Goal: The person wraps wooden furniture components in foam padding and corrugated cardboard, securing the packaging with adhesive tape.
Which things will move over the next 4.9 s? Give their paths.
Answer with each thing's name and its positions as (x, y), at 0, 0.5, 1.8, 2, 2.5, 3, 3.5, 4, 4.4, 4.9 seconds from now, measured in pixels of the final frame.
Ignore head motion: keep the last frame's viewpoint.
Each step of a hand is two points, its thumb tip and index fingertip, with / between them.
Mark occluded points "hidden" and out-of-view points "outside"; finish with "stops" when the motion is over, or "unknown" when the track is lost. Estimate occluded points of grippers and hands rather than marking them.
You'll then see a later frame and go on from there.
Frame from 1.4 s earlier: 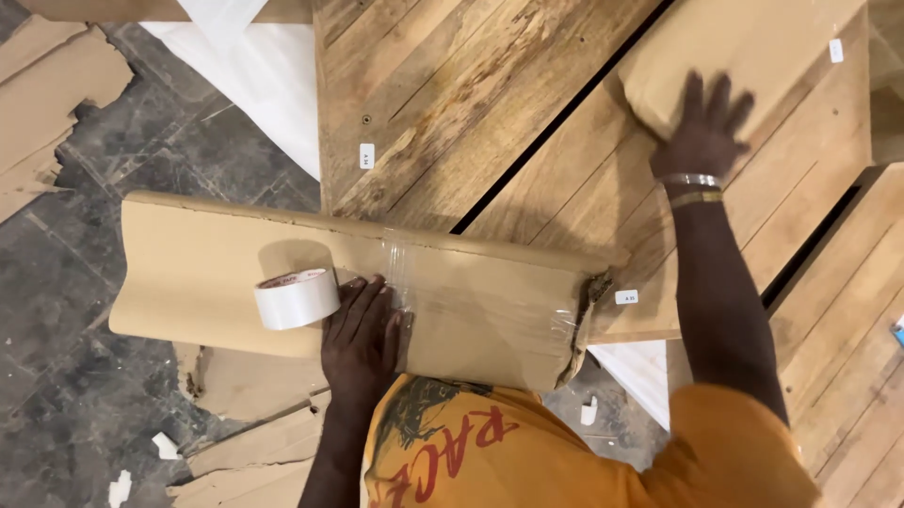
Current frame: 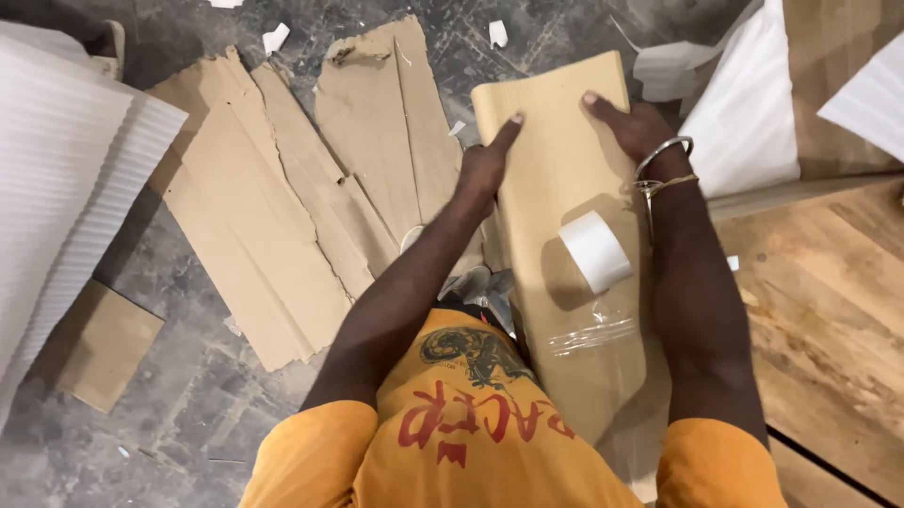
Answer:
long cardboard-wrapped package with tape band: (582, 289) (589, 283) (597, 297) (597, 302) (599, 305) (595, 308) (586, 306) stops
roll of clear adhesive tape: (595, 251) (605, 250) (578, 291) (577, 293) stops
left hand: (520, 119)/(522, 147) (513, 103)/(510, 133) (526, 146)/(507, 120) (524, 149)/(508, 118) (499, 127)/(520, 126) (505, 129)/(538, 128) (514, 141)/(523, 145) (522, 169)/(486, 139) (522, 170)/(521, 136) (518, 166)/(479, 124)
right hand: (588, 99)/(593, 118) (571, 76)/(608, 96) (573, 137)/(618, 95) (580, 136)/(587, 105) (608, 122)/(601, 114) (591, 122)/(588, 119) (552, 143)/(585, 117) (549, 158)/(582, 120) (550, 157)/(585, 118) (552, 154)/(591, 109)

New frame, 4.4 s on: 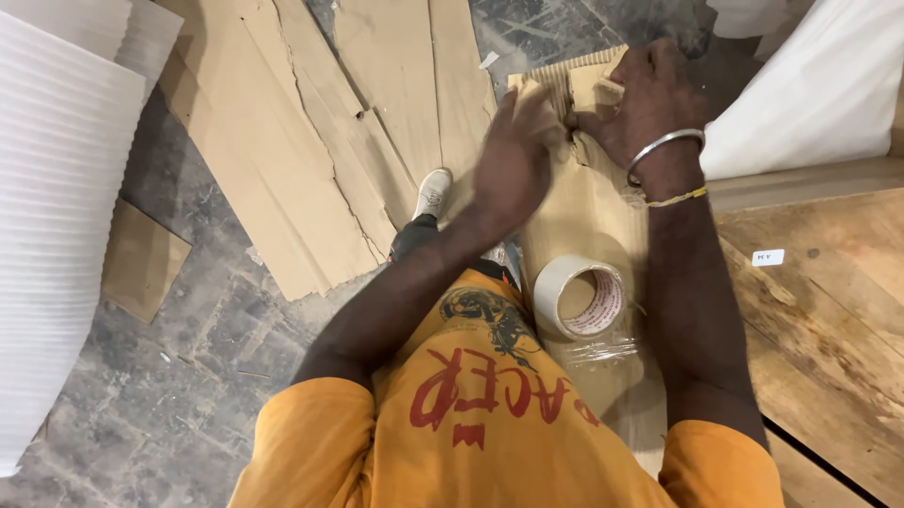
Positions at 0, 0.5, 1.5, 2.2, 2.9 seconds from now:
left hand: (537, 140)/(541, 98) (534, 134)/(494, 79) (535, 100)/(535, 107) (551, 117)/(568, 116) (523, 114)/(539, 112)
right hand: (574, 124)/(623, 79) (577, 121)/(632, 69) (608, 90)/(623, 93) (610, 92)/(598, 101) (605, 99)/(587, 89)

